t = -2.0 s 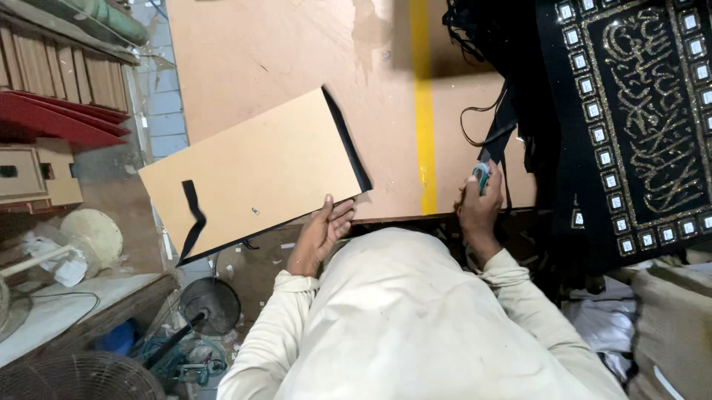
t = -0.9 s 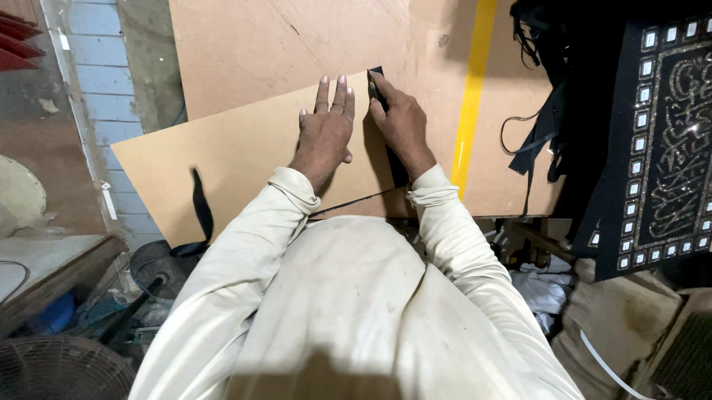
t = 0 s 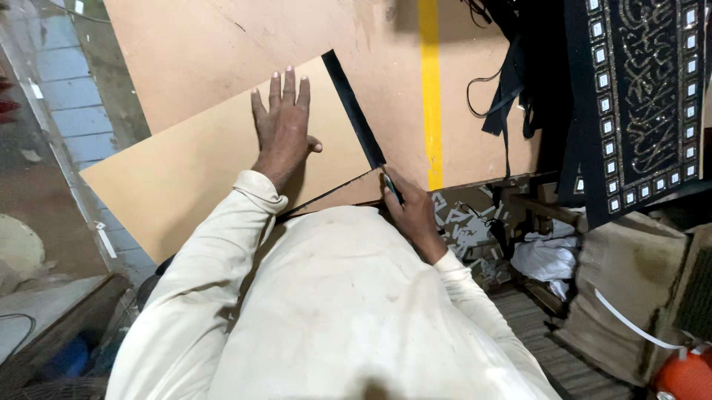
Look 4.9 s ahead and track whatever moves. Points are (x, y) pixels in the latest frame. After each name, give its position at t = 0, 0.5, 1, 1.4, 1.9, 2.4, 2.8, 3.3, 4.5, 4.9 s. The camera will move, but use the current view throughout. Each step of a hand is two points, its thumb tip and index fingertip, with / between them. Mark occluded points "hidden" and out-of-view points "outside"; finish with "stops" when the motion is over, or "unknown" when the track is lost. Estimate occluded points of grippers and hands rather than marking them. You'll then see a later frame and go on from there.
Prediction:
teal utility knife: (392, 187) (461, 155) (452, 148) (468, 175) (507, 125) (302, 54) (210, 6) hidden (440, 175) (415, 168)
black calligraphy panel with tan backing: (236, 161) (262, 185) (321, 159) (294, 105) (265, 145) (239, 135) (222, 120) (225, 120) (262, 133) (182, 141)
long black fabric strip: hidden hidden hidden hidden hidden hidden hidden hidden (396, 119) (378, 108)
left hand: (319, 151)/(296, 76) (215, 167)/(177, 165) (204, 210)/(191, 206) (190, 203)/(197, 188) (253, 171)/(213, 175) (288, 151)/(235, 80) (261, 130)/(235, 78) (265, 138)/(234, 76) (290, 201)/(256, 212) (175, 229)/(165, 220)
right hand: (386, 191)/(384, 166) (454, 149)/(470, 131) (436, 151)/(432, 142) (452, 203)/(440, 172) (493, 128)/(502, 113) (302, 65)/(291, 38) (195, 10)/outside (198, 17)/(206, 12) (429, 189)/(437, 153) (414, 173)/(419, 167)

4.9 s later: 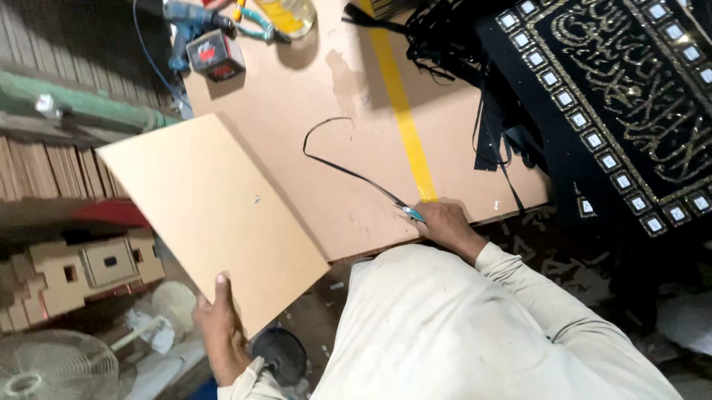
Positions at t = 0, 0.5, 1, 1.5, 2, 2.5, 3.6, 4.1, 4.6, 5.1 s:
teal utility knife: (413, 214) (531, 263) (534, 318) (656, 342) outside (486, 198) (344, 129) (342, 130) (396, 229) (491, 175)
black calligraphy panel with tan backing: (217, 217) outside outside hidden hidden hidden hidden hidden hidden hidden
black calligraphy panel with tan backing: (614, 98) (614, 98) (614, 98) (592, 105) (470, 97) (225, 175) (287, 214) (286, 214) (291, 212) (288, 204)
long black fabric strip: (347, 172) (439, 192) (437, 190) (437, 190) (437, 190) (437, 190) hidden hidden hidden hidden
left hand: (222, 275)/(222, 271) (135, 45)/(126, 10) (566, 89)/(610, 4) (544, 225)/(612, 174) (381, 117)/(378, 102) (182, 233)/(193, 226) (337, 197)/(324, 139) (338, 196)/(324, 139) (342, 199)/(326, 138) (269, 182)/(243, 168)
right hand: (412, 219)/(418, 213) (522, 267)/(535, 260) (525, 314)/(542, 310) (646, 329)/(666, 333) (697, 250)/outside (469, 193)/(481, 186) (343, 136)/(338, 116) (341, 135)/(335, 115) (389, 227)/(386, 206) (496, 163)/(522, 150)

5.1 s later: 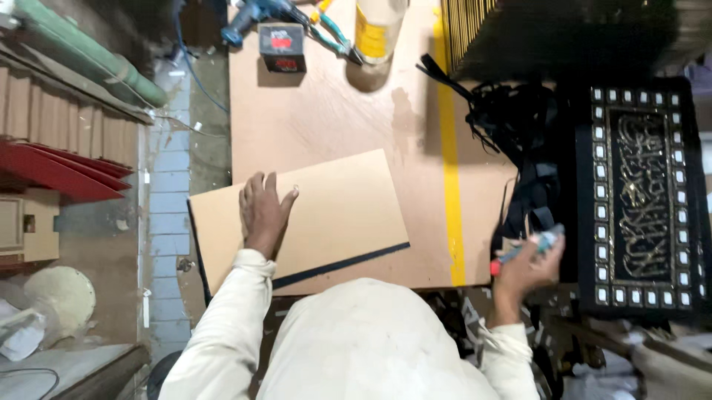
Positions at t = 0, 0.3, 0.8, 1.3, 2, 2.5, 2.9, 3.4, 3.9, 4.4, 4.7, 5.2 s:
teal utility knife: (525, 249) (571, 248) (573, 222) (522, 223) (322, 150) (292, 118) (299, 126) (377, 204) (447, 279) (424, 245) (496, 212) (500, 226)
black calligraphy panel with tan backing: (298, 220) (303, 244) (295, 231) (318, 215) (310, 211) (303, 206) (304, 205) (306, 207) (317, 208) (309, 208) (312, 217) (273, 241)
long black fabric strip: hidden hidden hidden hidden hidden hidden hidden hidden hidden (356, 182) (409, 142) hidden
left hand: (300, 194)/(276, 171) (279, 217)/(260, 209) (248, 220)/(242, 215) (297, 240)/(266, 240) (316, 204)/(303, 171) (317, 208)/(298, 171) (320, 207)/(301, 173) (329, 228)/(300, 173) (341, 227)/(300, 180) (338, 279)/(305, 292) (328, 284)/(327, 277) (364, 253)/(375, 255)
right hand: (535, 241)/(557, 235) (588, 250)/(623, 252) (588, 208)/(600, 192) (522, 208)/(521, 192) (321, 156)/(308, 132) (290, 124)/(280, 105) (301, 131)/(288, 115) (377, 210)/(364, 192) (448, 284)/(435, 262) (421, 254)/(421, 240) (482, 206)/(484, 203) (492, 216)/(496, 203)

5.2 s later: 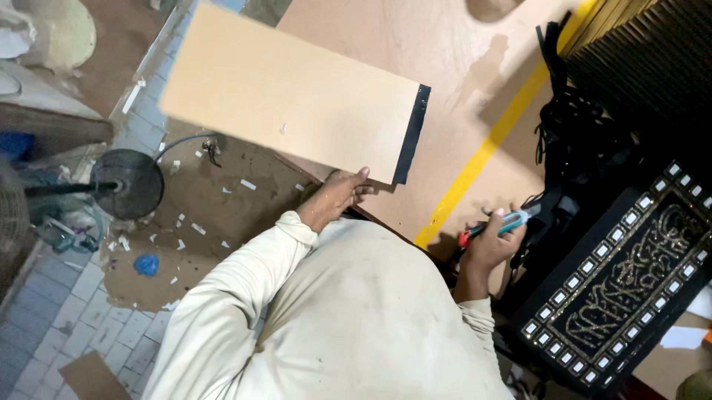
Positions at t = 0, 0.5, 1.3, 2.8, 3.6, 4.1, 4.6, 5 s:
teal utility knife: (501, 224) (450, 167) (425, 103) (414, 202) (447, 216) (443, 228) (498, 343) outside
black calligraphy panel with tan backing: (295, 94) (311, 101) (309, 97) (307, 98) (315, 126) outside outside hidden
black calligraphy panel with tan backing: (629, 280) (629, 280) (629, 280) (629, 280) (629, 280) (629, 280) (629, 280) (612, 270)
left hand: (366, 166)/(373, 178) (374, 143)/(386, 105) (369, 145)/(398, 84) (374, 140)/(391, 79) (266, 109)/(261, 95) outside outside (531, 372)/(596, 356)
right hand: (502, 211)/(513, 203) (446, 164)/(464, 144) (421, 105)/(433, 85) (415, 200)/(430, 186) (439, 211)/(460, 207) (438, 226)/(453, 220) (496, 336)/(516, 334) outside

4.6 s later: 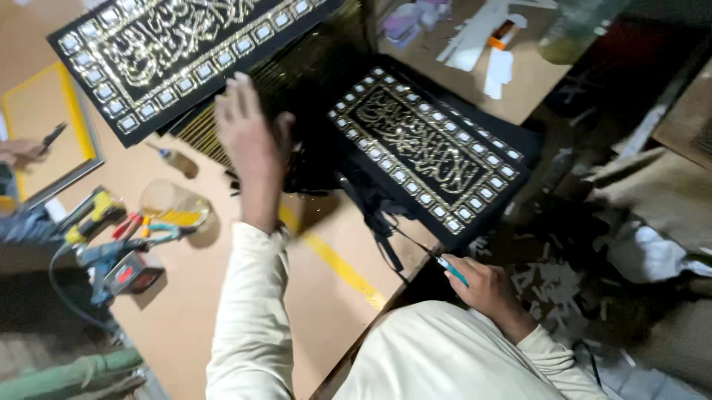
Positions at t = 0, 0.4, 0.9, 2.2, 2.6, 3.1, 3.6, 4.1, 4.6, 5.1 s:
teal utility knife: (454, 271) (545, 257) (576, 233) (283, 264) (283, 264) (310, 282) (364, 308) (352, 250) (329, 250) (336, 269)
black calligraphy panel with tan backing: (423, 150) (409, 148) (385, 153) (273, 362) (278, 367) (276, 367) (271, 360) (286, 367) (261, 383) (219, 315)
left hand: (289, 125)/(253, 81) (497, 232)/(475, 177) (373, 200)/(363, 174) (310, 313)/(276, 278) (306, 311)/(277, 277) (306, 313)/(277, 276) (295, 310)/(255, 290) (233, 369)/(217, 381) outside outside/(233, 393)
right hand: (447, 272)/(445, 254) (537, 257)/(545, 239) (559, 226)/(570, 222) (284, 270)/(276, 254) (283, 269)/(274, 256) (309, 288)/(299, 274) (359, 312)/(353, 296) (343, 249)/(343, 236) (314, 258)/(312, 245) (337, 291)/(326, 275)

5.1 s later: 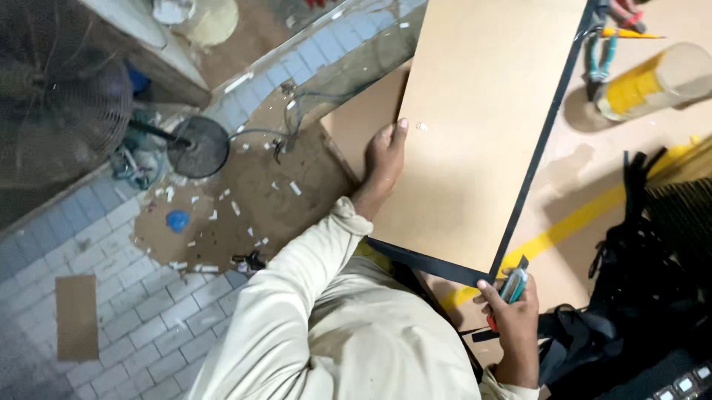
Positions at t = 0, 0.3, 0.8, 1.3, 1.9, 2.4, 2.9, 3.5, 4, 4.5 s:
teal utility knife: (510, 291) (512, 297) (503, 173) (495, 73) (493, 99) (467, 266) (477, 293) (564, 348) (497, 315) (494, 180)
black calligraphy panel with tan backing: (481, 122) (430, 149) (424, 150) (426, 137) (426, 142) (423, 156) (424, 151) (409, 139) (404, 137) (394, 132)
left hand: (404, 120)/(402, 139) (389, 148)/(374, 135) (434, 164)/(449, 121) (434, 150)/(451, 119) (426, 149)/(451, 118) (425, 181)/(451, 118) (397, 197)/(348, 161) (366, 176)/(369, 175) (419, 228)/(406, 235) (429, 181)/(479, 146)
right hand: (482, 283)/(502, 272) (494, 292)/(501, 291) (496, 175)/(507, 156) (492, 77)/(502, 54) (488, 103)/(494, 82) (462, 270)/(471, 245) (465, 290)/(483, 277) (559, 331)/(581, 344) (494, 302)/(506, 301) (488, 181)/(508, 172)

